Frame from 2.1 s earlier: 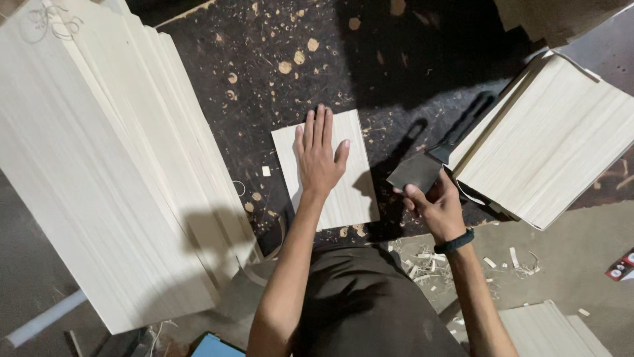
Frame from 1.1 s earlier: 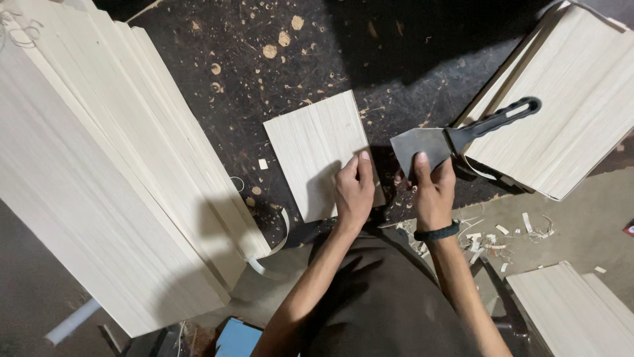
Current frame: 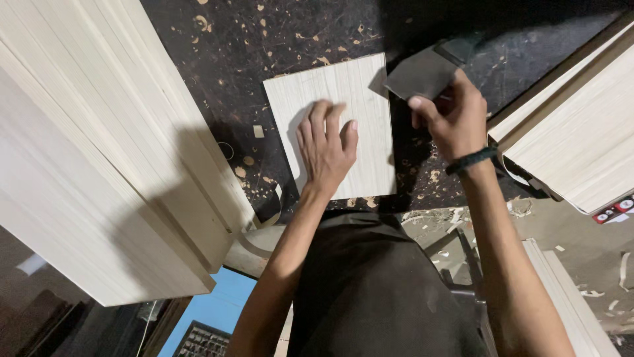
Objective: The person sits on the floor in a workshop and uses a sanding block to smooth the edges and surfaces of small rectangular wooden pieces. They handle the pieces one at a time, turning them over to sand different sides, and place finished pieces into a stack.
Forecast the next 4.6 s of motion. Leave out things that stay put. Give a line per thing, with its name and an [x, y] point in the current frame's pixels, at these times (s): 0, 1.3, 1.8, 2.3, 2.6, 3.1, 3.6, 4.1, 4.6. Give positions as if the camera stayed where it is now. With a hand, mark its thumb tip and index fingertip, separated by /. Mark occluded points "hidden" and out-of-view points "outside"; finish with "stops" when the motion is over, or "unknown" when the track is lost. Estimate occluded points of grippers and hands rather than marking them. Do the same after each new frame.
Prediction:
metal scraper with black handle: [442, 61] [419, 86] [474, 208] [441, 238] [400, 220] [406, 158] [406, 117] [431, 38] outside
left hand: [350, 123]/[341, 111] [346, 92]/[334, 63] [369, 99]/[351, 61] [390, 116]/[379, 67] [354, 86]/[310, 56] [353, 93]/[321, 63] [347, 95]/[323, 65] [348, 96]/[325, 67] [347, 89]/[320, 61]
right hand: [410, 98]/[431, 73] [401, 112]/[427, 89] [443, 227]/[454, 215] [492, 234]/[474, 235] [389, 210]/[413, 176] [391, 149]/[419, 125] [391, 118]/[417, 88] [410, 43]/[445, 9] outside

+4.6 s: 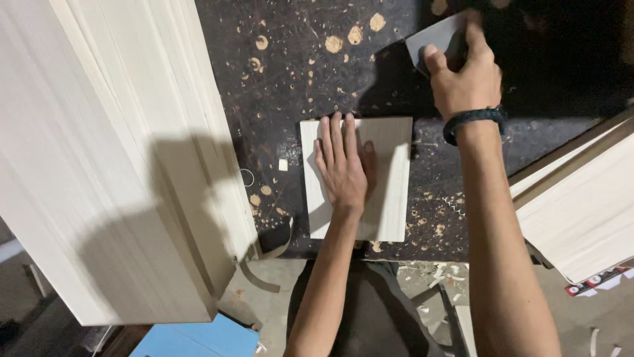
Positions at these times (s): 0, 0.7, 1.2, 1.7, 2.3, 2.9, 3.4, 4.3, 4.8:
metal scraper with black handle: [451, 52] [452, 68] [452, 68] [452, 68] [452, 68] [439, 275] [411, 329] [372, 308] [389, 329]
pale rectangular wooden panel: [357, 178] [358, 178] [372, 202] outside hidden hidden hidden hidden hidden
pale wooden panel with loose edge banding: [589, 208] [589, 208] [589, 208] [589, 208] [589, 208] [589, 208] [591, 188] outside [511, 189]
left hand: [366, 142]/[346, 115] [363, 121]/[344, 98] [358, 164]/[345, 133] [633, 16]/outside outside [409, 275]/[426, 288] [482, 201]/[553, 173] outside [574, 122]/[595, 123]
right hand: [428, 65]/[475, 21] [387, 214]/[410, 201] [393, 203]/[401, 193] [454, 225]/[460, 218] [445, 263]/[449, 256] [469, 276]/[453, 252] [406, 315]/[405, 312] [372, 301]/[371, 298] [393, 319]/[389, 311]

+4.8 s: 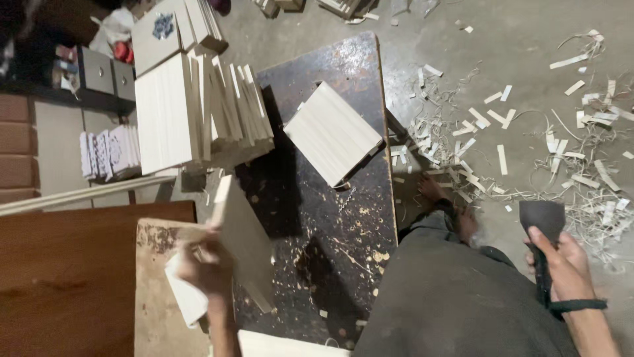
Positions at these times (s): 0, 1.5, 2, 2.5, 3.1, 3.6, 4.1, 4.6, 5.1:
metal scraper with black handle: [542, 241] [518, 261] [506, 257] [507, 258] [491, 244] [399, 257] [390, 284] [386, 276] [379, 260]
pale wooden panel with loose edge banding: [243, 243] [320, 268] [322, 265] [355, 291] [351, 290] [349, 274] [334, 285] stops
left hand: [222, 232]/[218, 232] [358, 255]/[362, 238] [358, 249]/[359, 242] [335, 212]/[338, 221] [350, 229]/[347, 228] [344, 194]/[344, 200] [390, 236]/[387, 235] [365, 244]/[346, 226] [369, 246]/[349, 227]
right hand: [531, 232]/[535, 232] [503, 260]/[524, 239] [494, 258]/[514, 235] [497, 261]/[516, 241] [481, 251]/[498, 227] [396, 274]/[399, 238] [391, 299]/[395, 271] [397, 252]/[395, 282] [393, 247]/[393, 270]

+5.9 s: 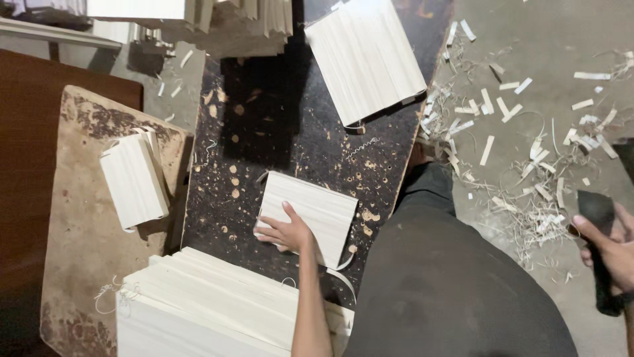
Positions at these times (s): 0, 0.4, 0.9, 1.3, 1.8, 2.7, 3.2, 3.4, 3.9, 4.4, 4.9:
metal scraper with black handle: [599, 233] [472, 161] [336, 186] [338, 189] [309, 139] [345, 246] [351, 200] [336, 229] [331, 243] [330, 249] [355, 196]
pale wooden panel with loose edge banding: [307, 218] [289, 187] [273, 178] [276, 181] [259, 158] [273, 218] [275, 215] [275, 217] [263, 214] [264, 220] [271, 216]
left hand: [286, 202]/[259, 218] [270, 176]/[235, 178] [252, 167]/[218, 169] [249, 140]/[234, 133] [256, 120]/[255, 111] [335, 217]/[337, 209] [312, 192]/[312, 187] [315, 192]/[314, 187] [310, 209]/[305, 192] [325, 183]/[321, 184] [302, 202]/[325, 196]
right hand: [572, 219]/[600, 201] [449, 165]/[476, 128] [326, 191]/[340, 156] [326, 192]/[340, 161] [303, 143]/[299, 124] [339, 272]/[321, 223] [332, 206]/[340, 184] [320, 238]/[339, 213] [314, 255]/[330, 230] [314, 263]/[326, 251] [346, 183]/[342, 184]

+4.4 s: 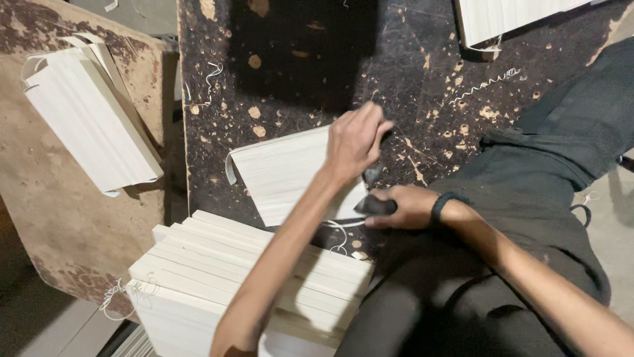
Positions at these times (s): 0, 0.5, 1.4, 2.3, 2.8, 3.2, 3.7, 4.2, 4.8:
metal scraper with black handle: [382, 206] [457, 157] [405, 177] [541, 121] [407, 151] [392, 161] [400, 129] [409, 96] [377, 109]
pale wooden panel with loose edge banding: [299, 176] [309, 172] [305, 170] [300, 166] [304, 163] [310, 168] [295, 149] [300, 148] [269, 178]
left hand: [385, 123]/[380, 125] [351, 150]/[387, 144] [367, 149]/[368, 146] [342, 127]/[335, 107] [247, 114]/[236, 107] [247, 122]/[243, 117] [238, 105]/[236, 91] [241, 96]/[235, 88] [237, 193]/[216, 193]
right hand: [367, 228]/[372, 205] [451, 139]/[423, 131] [402, 143]/[401, 173] [591, 73]/[540, 106] [391, 166]/[411, 109] [378, 164]/[391, 119] [255, 96]/[247, 74] [375, 124]/[424, 49] [360, 127]/[401, 78]

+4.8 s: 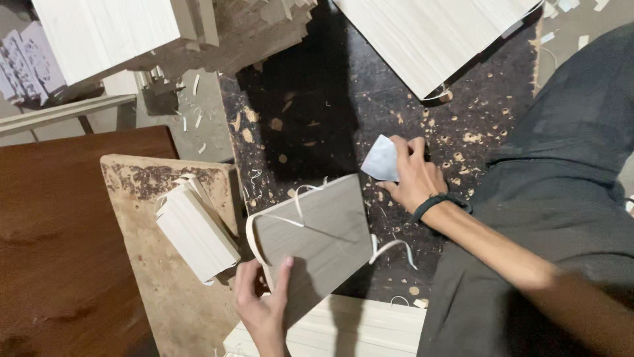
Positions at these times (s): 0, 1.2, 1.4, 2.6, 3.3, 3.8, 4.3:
metal scraper with black handle: [388, 165] [430, 178] [434, 180] [398, 127] [545, 132] [431, 196] [435, 200]
pale wooden panel with loose edge banding: [312, 243] [345, 190] [342, 190] hidden [345, 208] [349, 210] [354, 204]
left hand: [289, 261]/[274, 264] [384, 154]/[364, 123] [376, 151]/[359, 121] [426, 153]/[434, 133] [373, 155]/[371, 145] [297, 166]/[294, 169] [291, 169]/[293, 170]
right hand: [380, 182]/[398, 136] [419, 151]/[419, 179] [429, 158]/[425, 183] [418, 138]/[435, 92] [517, 149]/[568, 86] [419, 211]/[422, 165] [426, 210]/[428, 165]

